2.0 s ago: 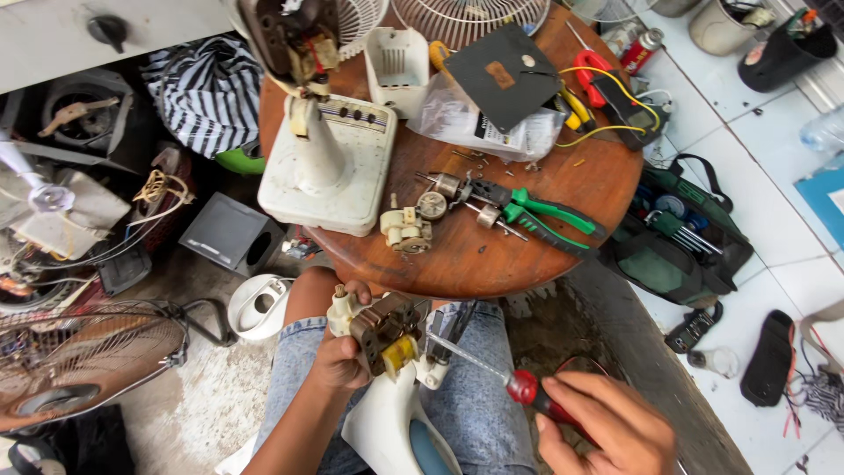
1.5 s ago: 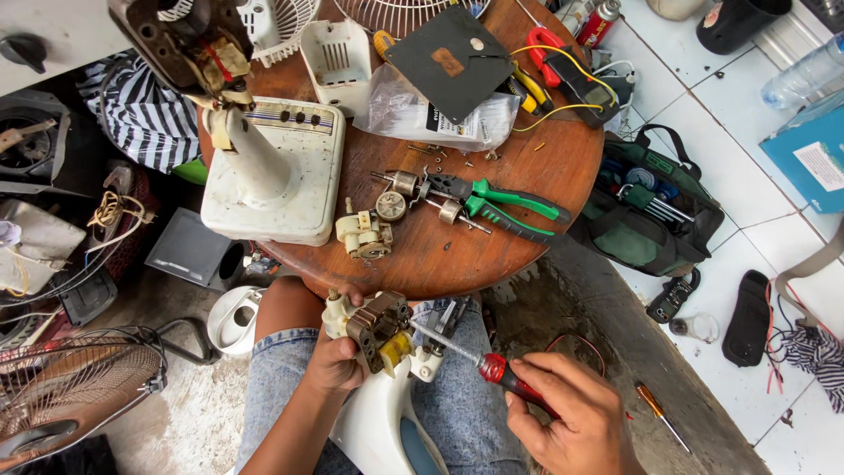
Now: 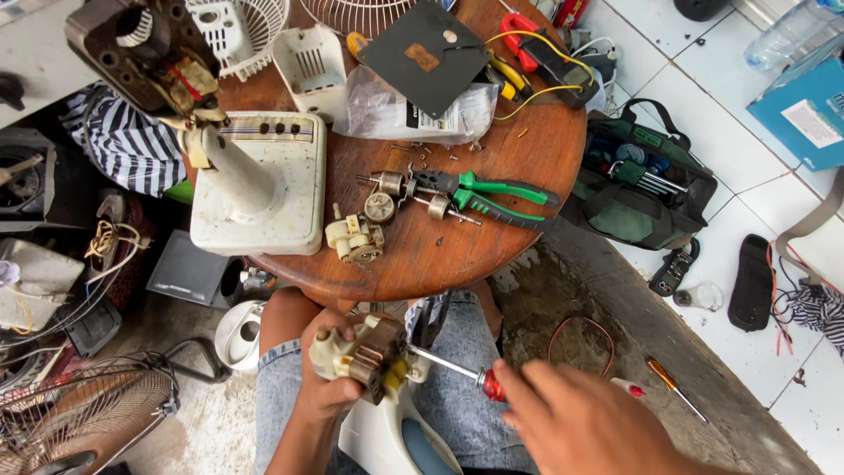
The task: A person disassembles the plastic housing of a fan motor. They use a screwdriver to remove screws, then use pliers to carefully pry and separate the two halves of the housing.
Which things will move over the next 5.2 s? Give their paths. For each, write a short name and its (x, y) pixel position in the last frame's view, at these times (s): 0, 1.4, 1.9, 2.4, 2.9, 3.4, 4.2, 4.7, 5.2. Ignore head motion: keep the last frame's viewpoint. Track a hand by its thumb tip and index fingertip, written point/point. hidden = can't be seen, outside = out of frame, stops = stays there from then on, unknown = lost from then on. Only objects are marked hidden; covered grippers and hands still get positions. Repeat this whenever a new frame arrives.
red-handled screwdriver: (477, 377) (440, 237) (453, 235) stops
motor stator with yellow coil: (378, 356) (357, 352) (361, 345) (375, 367) (376, 369) stops
cream plastic gearbox housing with black plate: (332, 351) (311, 345) (316, 342) (329, 369) (330, 372) (335, 375) stops
left hand: (358, 390)/(350, 341) (329, 375)/(328, 330) (337, 370)/(331, 325) (350, 407)/(338, 353) (353, 410)/(340, 354) (362, 411)/(345, 356) stops
right hand: (504, 422)/(499, 368) (456, 245)/(474, 238) (405, 293)/(423, 300) (402, 349)/(407, 369) (403, 346)/(421, 376) (406, 350)/(404, 369) (414, 348)/(411, 365) (409, 347)/(415, 375) (407, 360)/(411, 363)

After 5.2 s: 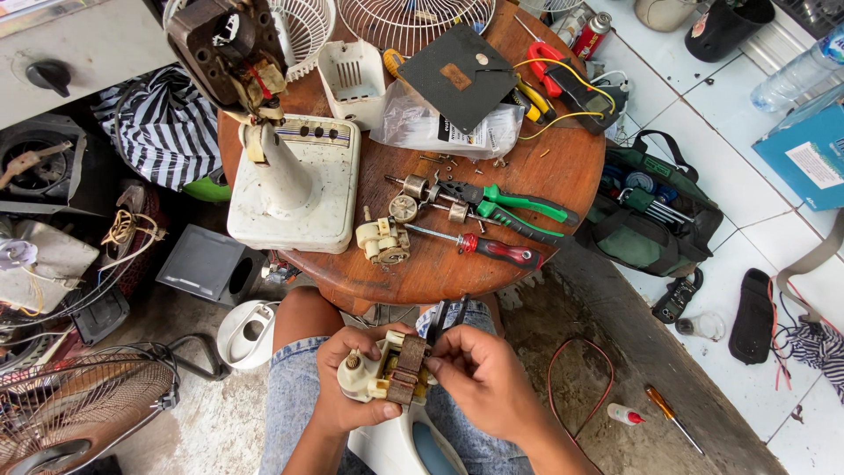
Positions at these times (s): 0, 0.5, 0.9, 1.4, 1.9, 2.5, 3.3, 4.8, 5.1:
left hand: (392, 411)/(372, 356) (391, 411)/(373, 356) (392, 411)/(375, 357) (394, 412)/(373, 360) (392, 408)/(372, 356) (393, 410)/(371, 356) (393, 409)/(372, 357) (375, 396)/(357, 347) (385, 404)/(365, 353)
right hand: (429, 362)/(432, 365) (432, 348)/(438, 371) (432, 346)/(441, 369) (430, 355)/(425, 360) (436, 349)/(432, 354) (430, 358)/(430, 358) (432, 360)/(437, 365) (466, 273)/(466, 262) (396, 429)/(422, 323)

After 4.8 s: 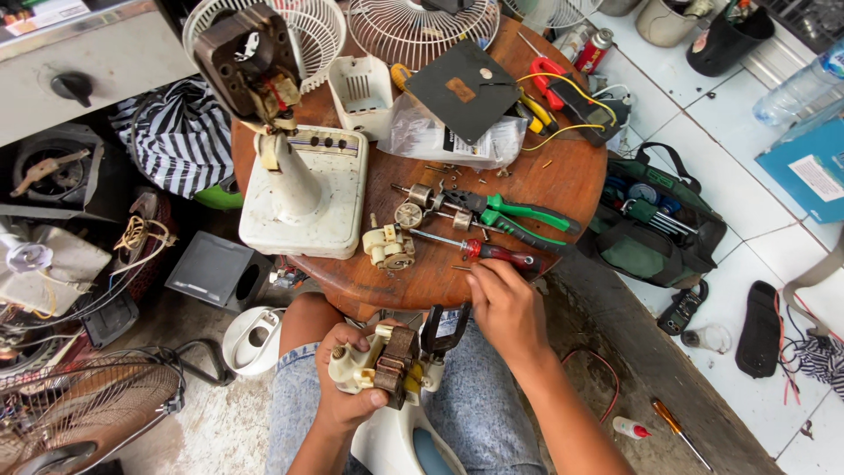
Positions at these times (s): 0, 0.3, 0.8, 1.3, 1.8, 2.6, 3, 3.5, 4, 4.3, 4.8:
motor stator with yellow coil: (398, 365) (406, 368) (415, 385) (388, 396) (410, 389) (412, 390) (413, 385) (394, 386) (400, 392) (413, 392) (412, 393)
cream plastic gearbox housing with black plate: (353, 365) (359, 371) (350, 339) (353, 378) (376, 376) (339, 385) (329, 357) (343, 382) (356, 385) (369, 389) (366, 392)
left hand: (381, 396)/(363, 349) (390, 405)/(370, 355) (323, 327)/(352, 324) (346, 339)/(375, 373) (356, 424)/(346, 320) (326, 362)/(353, 350) (300, 330)/(326, 331) (364, 433)/(354, 342) (381, 436)/(369, 343) (394, 443)/(376, 346) (396, 444)/(375, 348)
right hand: (470, 278)/(470, 267) (401, 429)/(426, 325) (406, 418)/(421, 342) (388, 411)/(399, 365) (396, 422)/(422, 347) (404, 425)/(424, 349) (405, 419)/(424, 345) (388, 423)/(391, 344) (401, 443)/(398, 345) (410, 444)/(407, 350) (409, 446)/(403, 353)

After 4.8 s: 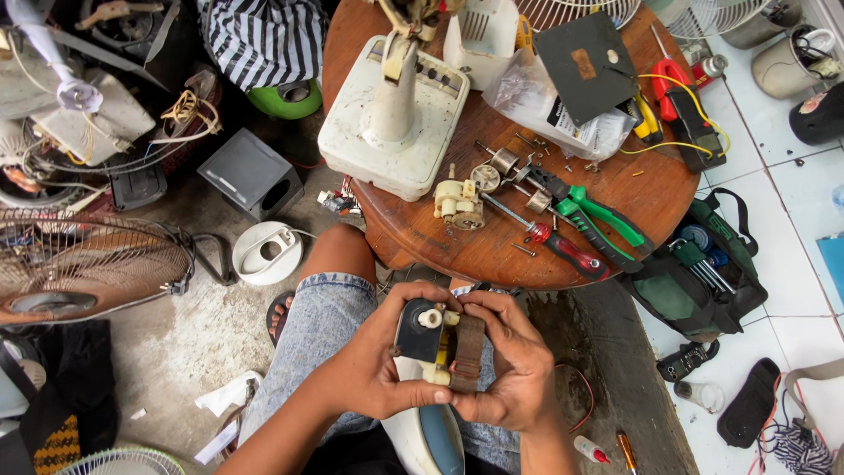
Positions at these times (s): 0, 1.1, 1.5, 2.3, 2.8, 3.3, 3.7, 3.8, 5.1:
motor stator with yellow coil: (466, 352) (349, 316) (362, 317) (371, 337) (366, 337) (395, 351) (403, 353) (399, 348) (387, 335)
cream plastic gearbox housing with black plate: (423, 335) (349, 261) (366, 259) (359, 281) (354, 282) (369, 311) (377, 315) (378, 308) (364, 295)
long metal screw: (525, 249) (525, 249) (523, 247) (439, 326) (453, 337) hidden hidden hidden hidden
left hand: (443, 395)/(441, 296) (295, 302)/(372, 257) (310, 301)/(392, 257) (316, 343)/(388, 264) (308, 348)/(380, 262) (351, 399)/(388, 282) (373, 411)/(403, 292) (363, 411)/(403, 294) (341, 363)/(402, 276)
right hand: (454, 401)/(462, 310) (549, 299)/(553, 266) (530, 259)/(535, 246) (461, 349)/(457, 341) (464, 369)/(460, 368) (360, 402)/(435, 318) (365, 402)/(399, 355) (358, 410)/(432, 316) (362, 382)/(436, 312)

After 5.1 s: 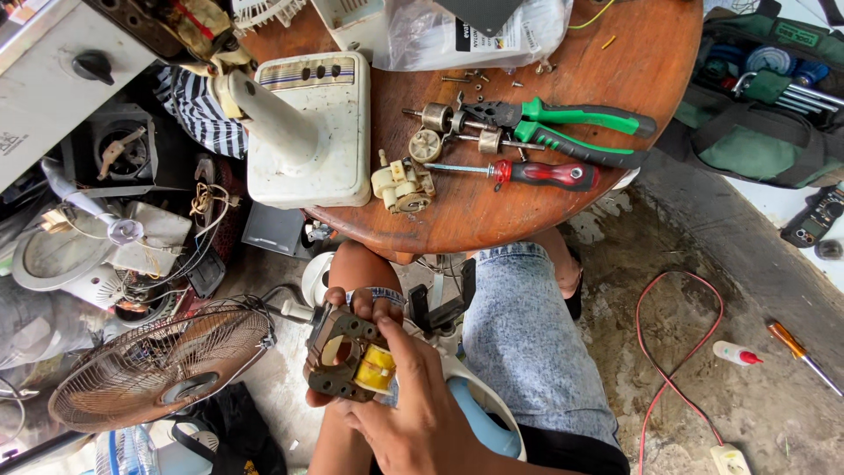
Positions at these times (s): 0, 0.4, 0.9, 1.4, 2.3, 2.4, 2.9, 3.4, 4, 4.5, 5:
motor stator with yellow coil: (353, 359) (354, 364) (354, 359) (352, 367) (349, 368) (349, 372) (355, 374) (379, 403) (396, 408) (391, 407) (402, 405)
cream plastic gearbox housing with black plate: (318, 330) (323, 326) (322, 325) (325, 326) (318, 326) (321, 330) (326, 339) (332, 378) (348, 396) (347, 394) (355, 403)
left hand: (320, 401)/(351, 296) (307, 404)/(337, 297) (317, 404)/(348, 296) (315, 412)/(348, 302) (304, 408)/(331, 305) (311, 414)/(338, 310) (334, 420)/(350, 319) (374, 460)/(358, 347) (396, 464)/(371, 362) (389, 470)/(363, 358) (410, 462)/(365, 365)
right hand: (350, 410)/(389, 321) (354, 418)/(370, 342) (357, 418)/(387, 329) (364, 421)/(388, 330) (411, 399)/(429, 382) (403, 388)/(406, 370) (398, 363)/(381, 357) (420, 380)/(416, 366) (445, 376)/(445, 367) (451, 372)/(453, 361) (428, 376)/(430, 365)

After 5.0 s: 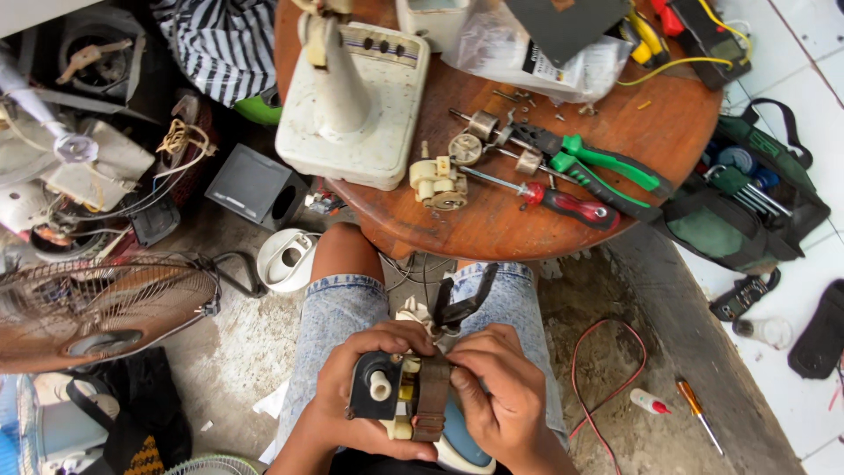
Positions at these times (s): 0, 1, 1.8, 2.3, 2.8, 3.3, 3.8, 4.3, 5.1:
left hand: (428, 456)/(398, 350) (437, 446)/(391, 363) (435, 452)/(389, 365) (437, 460)/(390, 368) (436, 457)/(391, 364) (435, 458)/(390, 364) (433, 458)/(388, 364) (435, 459)/(390, 363) (438, 446)/(394, 357)
right hand: (456, 373)/(448, 362) (461, 365)/(457, 360) (458, 369)/(458, 365) (461, 381)/(456, 366) (462, 391)/(457, 360) (459, 374)/(462, 370) (460, 374)/(453, 368) (459, 367)/(457, 370) (459, 356)/(458, 365)

